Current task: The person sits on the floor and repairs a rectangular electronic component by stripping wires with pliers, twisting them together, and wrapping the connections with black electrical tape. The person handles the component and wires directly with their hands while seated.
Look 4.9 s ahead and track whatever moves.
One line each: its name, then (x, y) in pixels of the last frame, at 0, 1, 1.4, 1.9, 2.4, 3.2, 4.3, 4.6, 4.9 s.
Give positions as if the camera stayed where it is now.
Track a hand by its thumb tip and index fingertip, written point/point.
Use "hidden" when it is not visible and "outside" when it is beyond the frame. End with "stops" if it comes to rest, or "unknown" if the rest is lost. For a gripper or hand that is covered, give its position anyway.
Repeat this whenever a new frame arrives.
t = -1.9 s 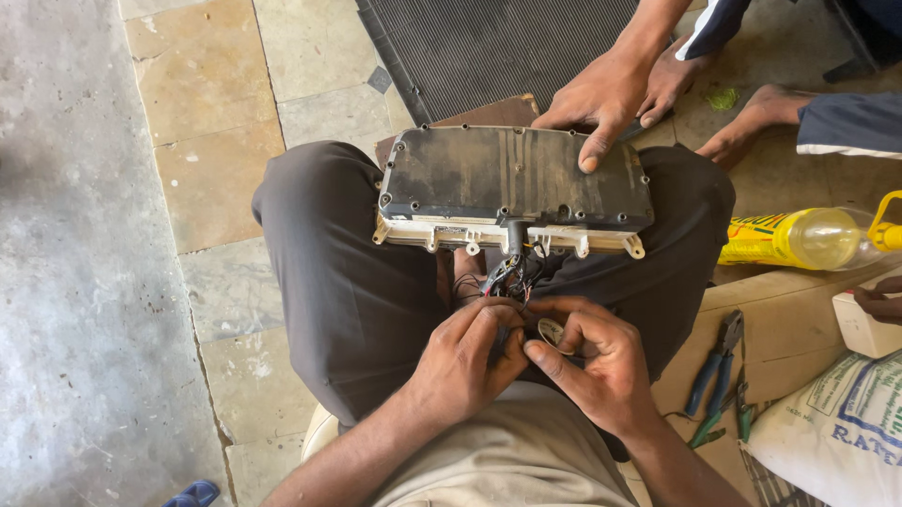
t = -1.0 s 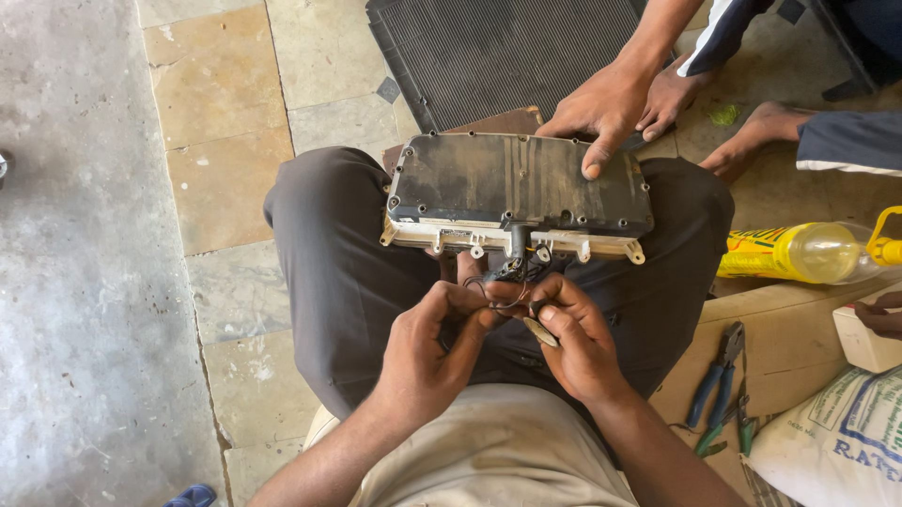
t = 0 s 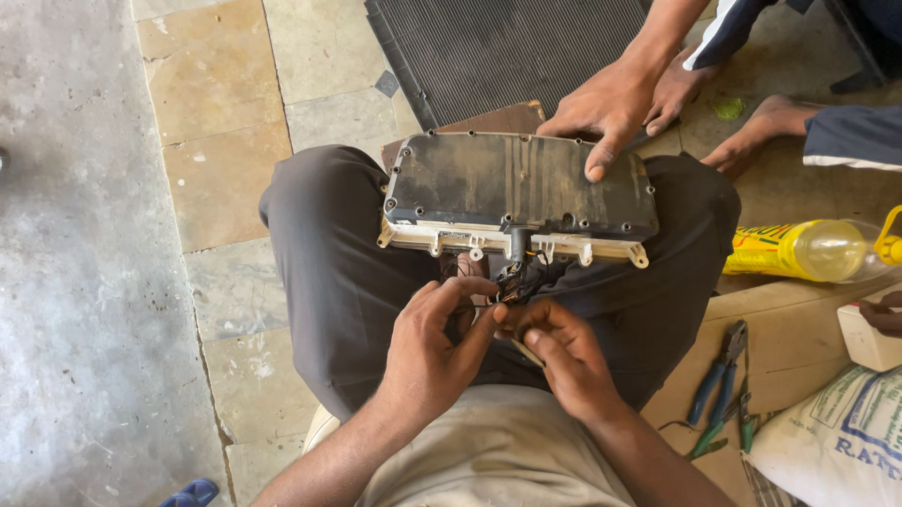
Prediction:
roll of black electrical tape: (528, 349) (537, 328) (540, 318) (514, 300) (522, 296) (550, 312) (524, 319) (526, 304) (520, 306)
left hand: (499, 313)/(490, 293) (495, 317)/(499, 303) (504, 332)/(509, 305) (601, 426)/(570, 312) (523, 348)/(550, 315) (521, 315)/(517, 309) (532, 350)/(533, 334) (572, 390)/(560, 316) (553, 386)/(557, 322)
right hand: (533, 332)/(520, 330) (510, 312)/(498, 299) (580, 304)/(551, 282) (572, 322)/(550, 301) (543, 332)/(543, 292) (547, 330)/(546, 299) (558, 332)/(542, 305) (557, 303)/(541, 278) (560, 309)/(533, 291)

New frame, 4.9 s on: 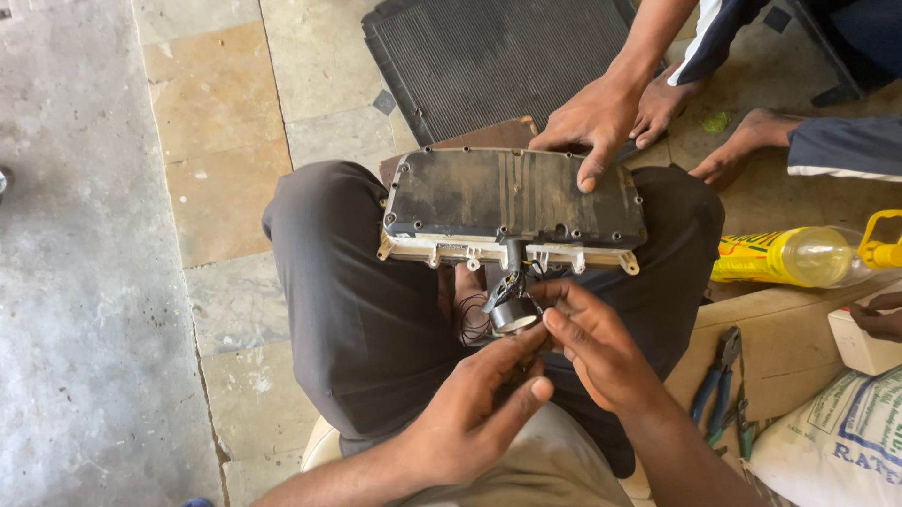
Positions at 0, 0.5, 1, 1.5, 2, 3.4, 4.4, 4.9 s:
roll of black electrical tape: (514, 314) (532, 319) (540, 315) (546, 317) (529, 305) (541, 314) (520, 308) (529, 306)
left hand: (547, 390)/(550, 328) (515, 341)/(508, 336) (509, 320)/(505, 307) (534, 343)/(526, 325) (623, 437)/(573, 326) (512, 319)/(508, 313) (617, 419)/(563, 309) (625, 449)/(551, 292)
right hand: (554, 316)/(528, 299) (553, 326)/(535, 320) (549, 330)/(547, 322) (582, 327)/(568, 310) (541, 312)/(539, 296) (543, 329)/(547, 302) (551, 308)/(547, 298) (554, 281)/(539, 284)

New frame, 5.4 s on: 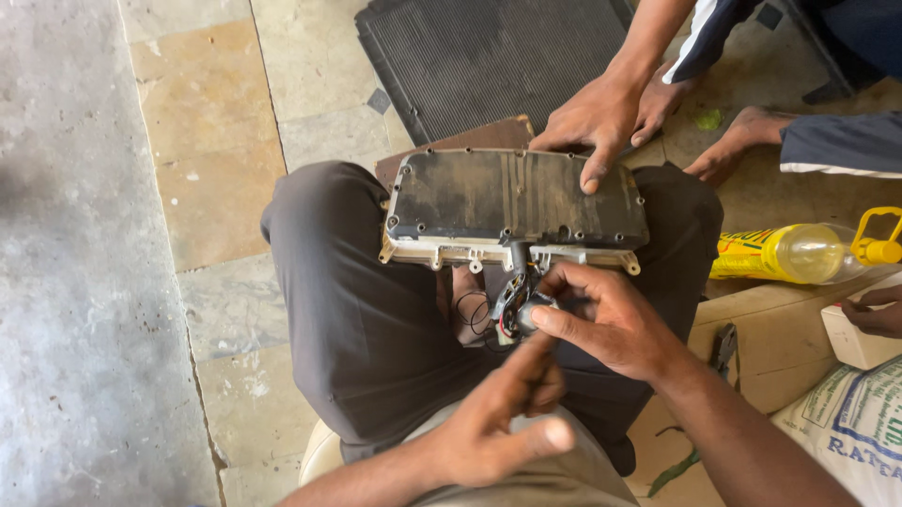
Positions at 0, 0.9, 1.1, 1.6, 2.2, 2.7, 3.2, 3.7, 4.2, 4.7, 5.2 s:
roll of black electrical tape: (534, 314) (543, 302) (549, 299) (546, 295) (550, 297) (553, 304) (547, 303) (756, 378) (730, 409) (710, 432) (710, 432)
wire bundle of the instrument cluster: (512, 301) (514, 309) (515, 299) (512, 292) (510, 290) (524, 289) (524, 287) (524, 301) (515, 296) (518, 298) (527, 308)
left hand: (565, 440)/(563, 325) (536, 333)/(480, 279) (533, 323)/(517, 283) (523, 308)/(509, 281) (521, 296)/(504, 263) (528, 304)/(520, 280) (523, 308)/(511, 290) (535, 313)/(541, 302) (545, 316)/(527, 314) (515, 299)/(514, 266) (495, 281)/(530, 275)
right hand: (544, 320)/(537, 302) (547, 325)/(551, 304) (542, 326)/(543, 286) (543, 323)/(541, 278) (537, 325)/(540, 287) (531, 307)/(551, 296) (516, 309)/(549, 299) (736, 366)/(751, 366) (731, 359)/(741, 363) (538, 285)/(545, 251) (567, 288)/(554, 260)

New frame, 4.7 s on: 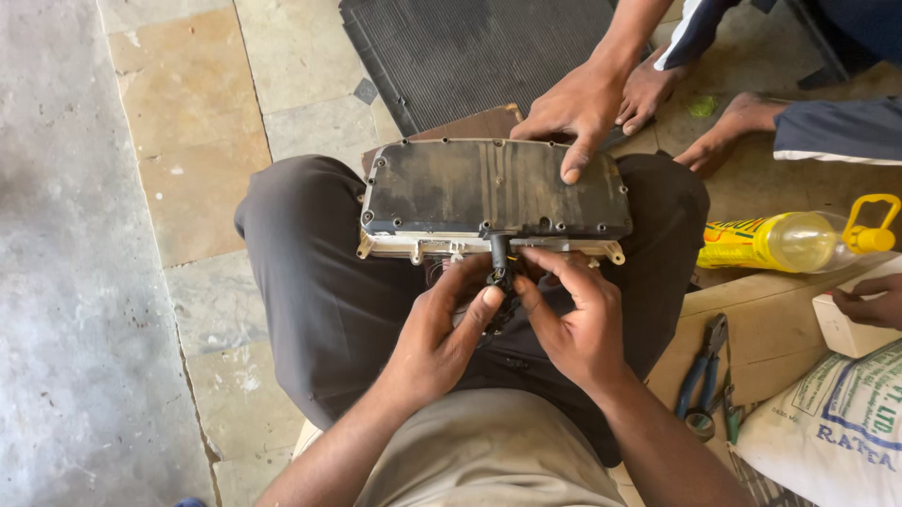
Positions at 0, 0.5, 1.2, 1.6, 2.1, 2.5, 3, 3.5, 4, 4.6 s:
green-handled wire stripper: (729, 400) (729, 400) (729, 400) (729, 400) (739, 404) (745, 407) (735, 404) (747, 428) (573, 396) (538, 373)
left hand: (495, 294)/(496, 261) (477, 276)/(514, 269) (475, 275)/(517, 265) (470, 323)/(489, 289) (504, 405)/(497, 391) (505, 358)/(512, 349) (513, 359)/(519, 347) (519, 369)/(531, 346) (513, 364)/(526, 337) (493, 378)/(503, 329)
right hand: (520, 279)/(525, 245) (549, 282)/(536, 254) (547, 311)/(532, 267) (546, 321)/(535, 270) (603, 312)/(605, 285) (769, 393)/(783, 391) (709, 404)/(734, 378) (793, 404)/(801, 418) (597, 430)/(566, 360) (555, 400)/(529, 337)

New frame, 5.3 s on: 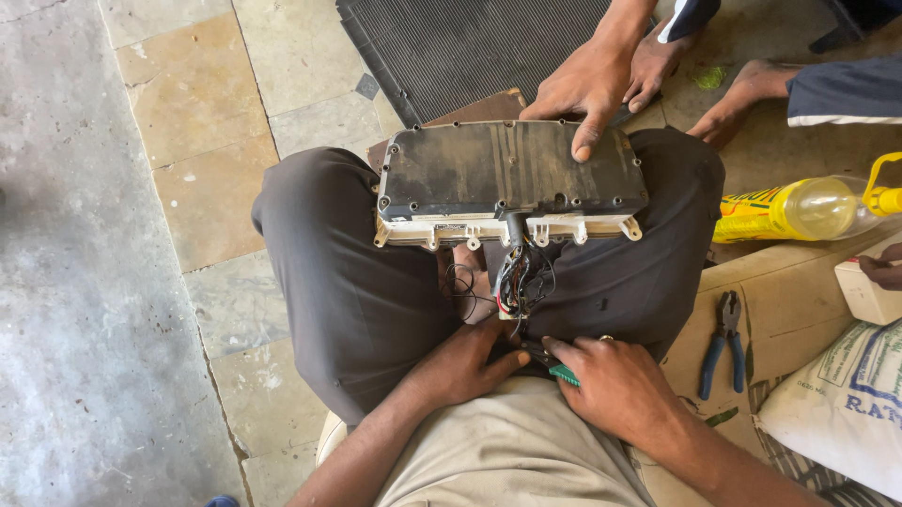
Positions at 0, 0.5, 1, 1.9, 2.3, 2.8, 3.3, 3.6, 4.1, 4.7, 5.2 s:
green-handled wire stripper: (552, 363) (757, 316) (752, 340) (744, 377) stops
wire bundle of the instrument cluster: (520, 282) (522, 277) (516, 276) (516, 289) (519, 285) (509, 267) (505, 262) (513, 267) (520, 277) (515, 282) (508, 270)
left hand: (525, 360)/(516, 338) (551, 404)/(549, 393) (585, 404)/(572, 354) (502, 255)/(547, 262) (514, 265)/(537, 264) (529, 252)/(508, 246) (519, 257)/(516, 237) (521, 247)/(540, 240) (530, 240)/(543, 247) (516, 228)/(533, 250) (462, 219)/(534, 244)
right hand: (566, 384)/(551, 341) (739, 331)/(782, 301) (667, 282)/(666, 268) (545, 302)/(525, 307) (545, 313)/(548, 293) (533, 273)/(534, 254) (518, 288)/(518, 263) (534, 300)/(529, 269) (559, 320)/(546, 295) (530, 341)/(530, 326) (511, 332)/(522, 307)

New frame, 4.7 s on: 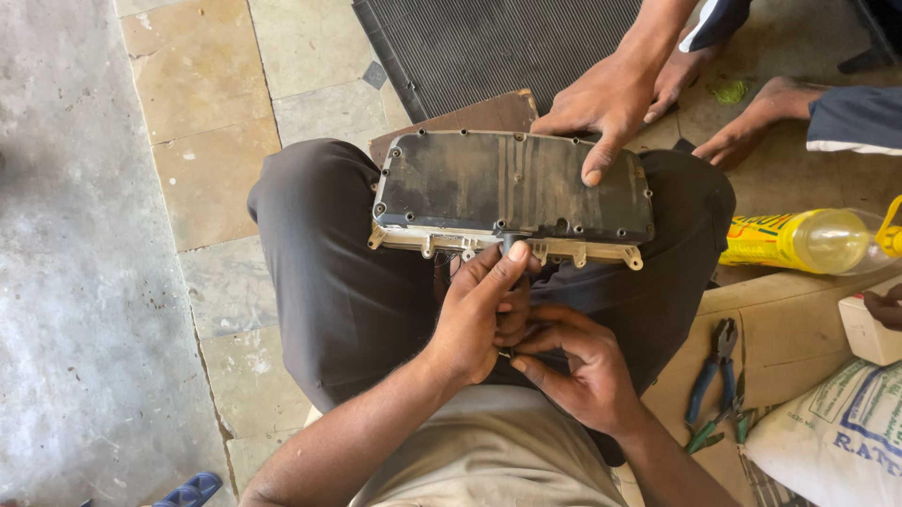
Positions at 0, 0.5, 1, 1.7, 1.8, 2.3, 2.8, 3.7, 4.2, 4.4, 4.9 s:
roll of black electrical tape: hidden hidden hidden hidden hidden hidden hidden hidden hidden (733, 364) (572, 310)
wire bundle of the instrument cluster: (507, 304) (502, 291) (509, 296) (508, 301) (513, 286) (512, 285) (512, 282) (507, 296) (514, 298) (507, 309) (503, 297)
left hand: (513, 250)/(529, 274) (458, 236)/(530, 268) (493, 320)/(511, 293) (491, 278)/(515, 274) (540, 307)/(517, 273) (531, 291)/(519, 286) (530, 276)/(513, 279) (492, 248)/(524, 263) (520, 269)/(523, 284) (511, 267)/(513, 285) (497, 248)/(512, 281)
right hand: (519, 365)/(519, 351) (500, 352)/(514, 327) (497, 349)/(500, 328) (496, 346)/(495, 346) (490, 348)/(496, 330) (492, 348)/(498, 329) (493, 353)/(496, 322) (773, 451)/(794, 461) (681, 443)/(688, 436) (725, 368)/(731, 363) (585, 322)/(582, 305)

